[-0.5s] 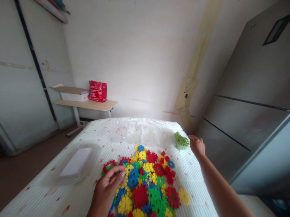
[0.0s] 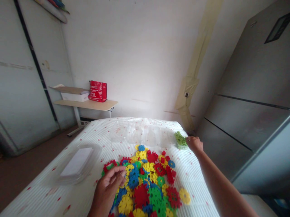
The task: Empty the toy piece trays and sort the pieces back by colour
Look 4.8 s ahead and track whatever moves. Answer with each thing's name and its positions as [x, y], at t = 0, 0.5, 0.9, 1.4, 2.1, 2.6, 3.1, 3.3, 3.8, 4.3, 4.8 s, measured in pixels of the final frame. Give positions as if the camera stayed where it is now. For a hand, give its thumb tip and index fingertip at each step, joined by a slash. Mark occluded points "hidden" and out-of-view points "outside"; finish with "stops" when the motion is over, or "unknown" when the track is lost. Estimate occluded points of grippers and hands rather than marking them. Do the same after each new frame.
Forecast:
light green square piece: [182, 141] [182, 138] [180, 138] [179, 138] [178, 137] [178, 137] hidden hidden hidden hidden hidden
pile of colourful toy pieces: [143, 184] [143, 184] [143, 184] [143, 184] [143, 184] [143, 184] [143, 184] [143, 184] [139, 195] [138, 193] [137, 196]
left hand: [126, 172]/[125, 170] [126, 171]/[125, 169] [125, 170]/[124, 169] [125, 171]/[124, 169] [124, 170]/[124, 169] [122, 170]/[122, 169] [107, 166]/[108, 164] [107, 169]/[110, 167] [119, 186]/[122, 168] [113, 186]/[120, 179] [109, 173]/[113, 170]
right hand: [188, 140]/[186, 140] [187, 135]/[187, 136] [184, 133]/[183, 133] [182, 134]/[180, 134] [179, 134]/[178, 136] [180, 136]/[180, 136] [166, 162]/[163, 161] [165, 173]/[163, 172] [160, 178]/[159, 168] outside/[130, 185] [150, 170]/[143, 167]

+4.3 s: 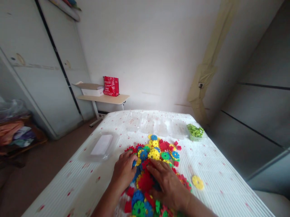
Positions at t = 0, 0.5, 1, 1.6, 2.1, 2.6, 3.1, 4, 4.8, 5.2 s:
small red piece: [179, 148] [179, 148] [179, 148] [179, 148] [179, 148] [179, 148] [179, 148] [179, 148] [183, 129] [182, 131]
left hand: [132, 167]/[137, 161] [127, 156]/[131, 154] [140, 161]/[143, 159] [142, 184]/[147, 160] [141, 170]/[145, 157] outside/[152, 169] [143, 210]/[152, 178] [127, 155]/[132, 151] stops
right hand: [151, 194]/[147, 167] [164, 156]/[157, 153] [177, 155]/[171, 151] [182, 158]/[177, 153] [185, 161]/[182, 154] outside/[187, 182] [171, 196]/[170, 170] [179, 147]/[177, 138] [185, 133]/[183, 132] [180, 132]/[178, 130]

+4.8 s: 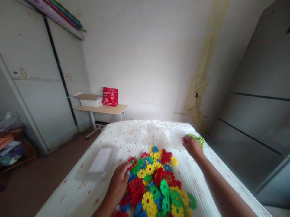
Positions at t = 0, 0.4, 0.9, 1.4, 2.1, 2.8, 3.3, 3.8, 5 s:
green gear piece: hidden hidden [140, 163] [140, 163] [140, 164] [141, 162] [139, 164] [136, 164] [135, 138]
left hand: [127, 171]/[132, 166] [127, 172]/[132, 166] [126, 171]/[132, 165] [131, 177]/[139, 169] [136, 166]/[142, 160] [139, 166]/[144, 157] [133, 169]/[143, 159] [132, 167]/[137, 164] [134, 156]/[135, 155]
right hand: [186, 143]/[184, 142] [182, 142]/[180, 141] [184, 159]/[182, 160] [183, 159]/[182, 160] [184, 159]/[182, 160] [183, 159]/[182, 160] [184, 159]/[181, 160] [184, 159]/[182, 161] [182, 158]/[180, 159]

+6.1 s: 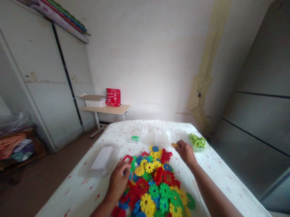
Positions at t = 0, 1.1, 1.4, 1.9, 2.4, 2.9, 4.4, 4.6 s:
yellow gear piece: [174, 145] [163, 145] stops
blue gear piece: [155, 149] [155, 149] [156, 148] [156, 148] [156, 148] hidden [147, 142] [147, 142]
left hand: [129, 168]/[131, 169] [143, 157]/[148, 155] [155, 153]/[158, 150] [158, 156]/[160, 153] [155, 157]/[157, 153] [154, 157]/[158, 154] [142, 149]/[145, 144] [142, 149]/[146, 141]
right hand: [177, 147]/[177, 148] [184, 162]/[182, 165] [184, 162]/[182, 164] [184, 162]/[181, 164] [185, 162]/[181, 163] [188, 162]/[181, 160] [185, 164]/[180, 164] [185, 162]/[180, 161]

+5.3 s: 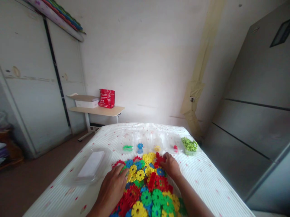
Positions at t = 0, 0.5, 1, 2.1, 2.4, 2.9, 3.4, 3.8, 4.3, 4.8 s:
red toothed piece: [160, 160] [167, 154] [175, 144] [172, 145] stops
yellow gear piece: [133, 170] [133, 170] [133, 170] [133, 170] [133, 171] [134, 172] [135, 173] [139, 173] stops
left hand: [124, 176]/[128, 171] [126, 175]/[128, 170] [124, 176]/[128, 171] [132, 174]/[134, 166] [141, 178]/[137, 165] [136, 174]/[140, 171] [133, 176]/[140, 171] [135, 174]/[139, 175] [134, 173]/[138, 175] [132, 174]/[137, 174]
right hand: [164, 162]/[164, 160] [168, 155]/[168, 155] [176, 144]/[175, 143] [171, 162]/[169, 166] [171, 162]/[170, 166] [170, 162]/[170, 166] [170, 161]/[170, 167] [170, 162]/[170, 167] [170, 162]/[170, 167] [150, 167]/[149, 168]

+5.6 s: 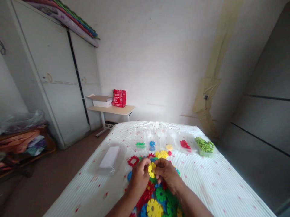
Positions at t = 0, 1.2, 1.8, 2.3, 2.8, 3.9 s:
yellow gear piece: [152, 170] [151, 171] [153, 177] [151, 180] [151, 184] [164, 165]
left hand: [146, 168]/[151, 167] [143, 168]/[146, 171] [139, 168]/[144, 170] stops
right hand: [153, 170]/[155, 165] [155, 167]/[154, 166] [160, 176]/[153, 173] [157, 176]/[153, 175] [157, 183]/[151, 180] [166, 165]/[166, 163]

